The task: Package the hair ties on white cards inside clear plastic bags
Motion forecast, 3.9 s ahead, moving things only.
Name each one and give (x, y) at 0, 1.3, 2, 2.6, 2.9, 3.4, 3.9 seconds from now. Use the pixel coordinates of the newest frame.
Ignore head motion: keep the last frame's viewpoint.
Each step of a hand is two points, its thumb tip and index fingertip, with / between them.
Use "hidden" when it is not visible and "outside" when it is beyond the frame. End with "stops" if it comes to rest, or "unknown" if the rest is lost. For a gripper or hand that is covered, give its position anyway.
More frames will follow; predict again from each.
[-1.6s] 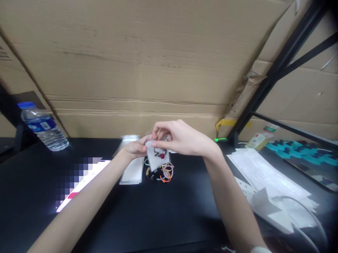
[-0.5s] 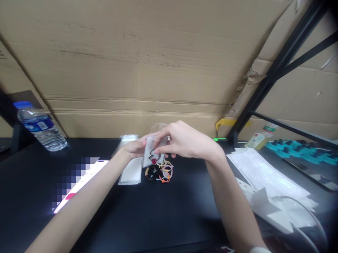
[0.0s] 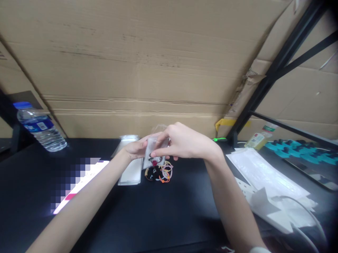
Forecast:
bagged black hair tie with red bead on card: (153, 153) (161, 133) (159, 128) (167, 135) (157, 138) (157, 139) (153, 136)
left hand: (147, 142)/(171, 134) (160, 119)/(170, 123) (159, 115)/(159, 118) (156, 127)/(162, 128) (151, 130)/(154, 129) (151, 133)/(144, 127) (148, 131)/(147, 128)
right hand: (151, 156)/(155, 157) (169, 123)/(174, 111) (164, 114)/(162, 113) (166, 122)/(163, 125) (156, 128)/(160, 126) (156, 131)/(160, 127) (158, 136)/(156, 134)

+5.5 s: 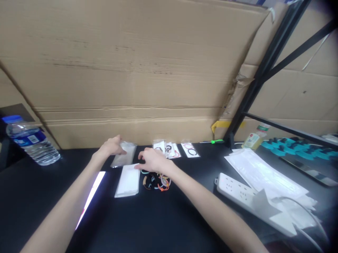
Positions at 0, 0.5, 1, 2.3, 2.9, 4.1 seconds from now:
clear plastic bag: (124, 155) (128, 144) (137, 144) (142, 148) (141, 147) (140, 140)
white card: (128, 179) (136, 171) (147, 143) (157, 124) (144, 139) (142, 139)
left hand: (126, 153)/(124, 143) (136, 142)/(137, 143) (144, 131)/(146, 140) (149, 137)/(155, 137) (150, 137)/(150, 141) (144, 126)/(155, 135)
right hand: (135, 168)/(140, 160) (139, 166)/(143, 158) (153, 138)/(149, 136) (164, 123)/(164, 120) (154, 131)/(153, 135) (152, 130)/(152, 132)

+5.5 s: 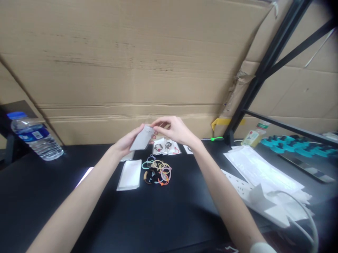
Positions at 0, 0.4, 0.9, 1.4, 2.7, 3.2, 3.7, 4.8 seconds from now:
clear plastic bag: (142, 138) (143, 138) (134, 131) (136, 130) (148, 141) (152, 141) (153, 142) (152, 145)
white card: (142, 138) (143, 139) (134, 133) (136, 131) (148, 142) (152, 142) (153, 143) (152, 146)
mint green hair tie: (146, 165) (146, 165) (146, 165) (145, 165) (152, 125) (153, 130) (154, 137) (153, 141)
left hand: (144, 124)/(153, 128) (142, 126)/(152, 129) (134, 122)/(143, 123) (133, 115)/(148, 122) (143, 128)/(158, 135) (145, 127)/(164, 133) (149, 128)/(163, 135) (153, 129)/(163, 140)
right hand: (154, 128)/(150, 129) (154, 128)/(151, 131) (157, 130)/(156, 131) (147, 164)/(149, 163) (153, 125)/(157, 125) (150, 130)/(153, 131) (149, 140)/(156, 141) (150, 146)/(154, 147)

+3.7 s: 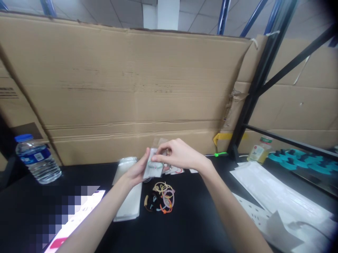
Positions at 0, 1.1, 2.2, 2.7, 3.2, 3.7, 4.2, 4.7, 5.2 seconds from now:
white card: (155, 164) (153, 166) (153, 161) (154, 162) (151, 163) (153, 164) (153, 159) (154, 157) (156, 158)
mint green hair tie: (156, 161) (155, 164) (158, 145) (155, 153) (151, 164) (154, 169) (153, 163) (155, 160) (157, 160)
left hand: (151, 148)/(165, 154) (155, 148)/(165, 159) (150, 147)/(164, 151) (151, 150)/(162, 152) (152, 146)/(163, 151) (154, 143)/(168, 152) (155, 142)/(153, 139) (152, 142)/(155, 143) (154, 147)/(156, 142)
right hand: (151, 161)/(157, 161) (152, 168)/(155, 167) (159, 141)/(159, 146) (156, 148)/(158, 149) (150, 152)/(157, 160) (159, 150)/(159, 149) (166, 141)/(164, 140) (160, 141)/(163, 138) (164, 146)/(160, 145)

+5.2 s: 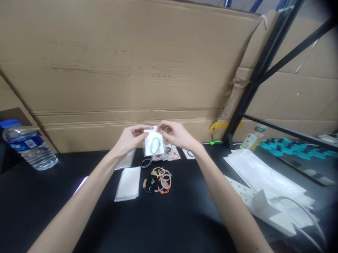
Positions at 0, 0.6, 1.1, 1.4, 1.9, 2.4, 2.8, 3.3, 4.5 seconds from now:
clear plastic bag: (154, 142) (164, 147) (166, 150) stops
white card: (154, 143) (164, 147) (166, 150) stops
mint green hair tie: (155, 145) (165, 149) stops
clear plastic bag: (126, 161) (126, 161) (126, 161) (124, 157) (126, 154) (127, 136) (127, 135) (145, 151) (146, 147)
white card: (128, 183) (128, 183) (128, 183) (128, 183) (128, 183) (132, 178) (135, 178) (154, 128) (164, 118)
left hand: (152, 134)/(154, 129) (135, 145)/(132, 143) (126, 158)/(119, 150) (126, 160)/(117, 148) (122, 153)/(120, 147) (126, 135)/(122, 132) (128, 132)/(124, 129) (151, 146)/(154, 136) (155, 135)/(157, 134)
right hand: (161, 133)/(158, 132) (165, 144)/(165, 143) (164, 145)/(166, 141) (157, 151)/(157, 144) (134, 172)/(139, 163) (138, 178)/(141, 166) (142, 171)/(143, 165) (163, 125)/(164, 124) (171, 117)/(172, 117)

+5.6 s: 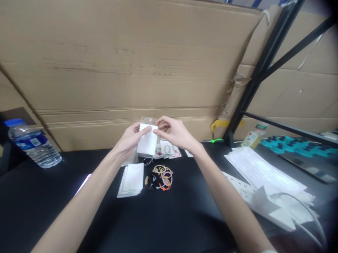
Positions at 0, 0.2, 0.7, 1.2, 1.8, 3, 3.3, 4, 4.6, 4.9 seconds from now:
clear plastic bag: (147, 139) (148, 140) (149, 135) (148, 136) (147, 138) (142, 133) (143, 133) (145, 137) (154, 146) (158, 145)
white card: (147, 140) (148, 137) (149, 135) (149, 136) (147, 138) (142, 134) (143, 134) (146, 138) (154, 146) (158, 146)
gray hair tie with dark button: (148, 161) (148, 161) (148, 161) (148, 161) (148, 161) (148, 161) (148, 161) (167, 123) (162, 135) (161, 143)
left hand: (154, 127)/(151, 127) (153, 125)/(151, 124) (144, 117)/(164, 128) (142, 119)/(160, 130) (143, 120)/(161, 133) (135, 117)/(155, 129) (135, 116)/(156, 130) (145, 122)/(159, 136) (152, 129)/(164, 142) (155, 128)/(169, 139)
right hand: (154, 131)/(156, 128) (157, 130)/(156, 124) (159, 125)/(153, 120) (157, 128)/(153, 123) (157, 128)/(156, 129) (148, 155)/(146, 156) (149, 154)/(148, 156) (168, 117)/(167, 118) (159, 127)/(158, 130) (157, 131)/(157, 127)

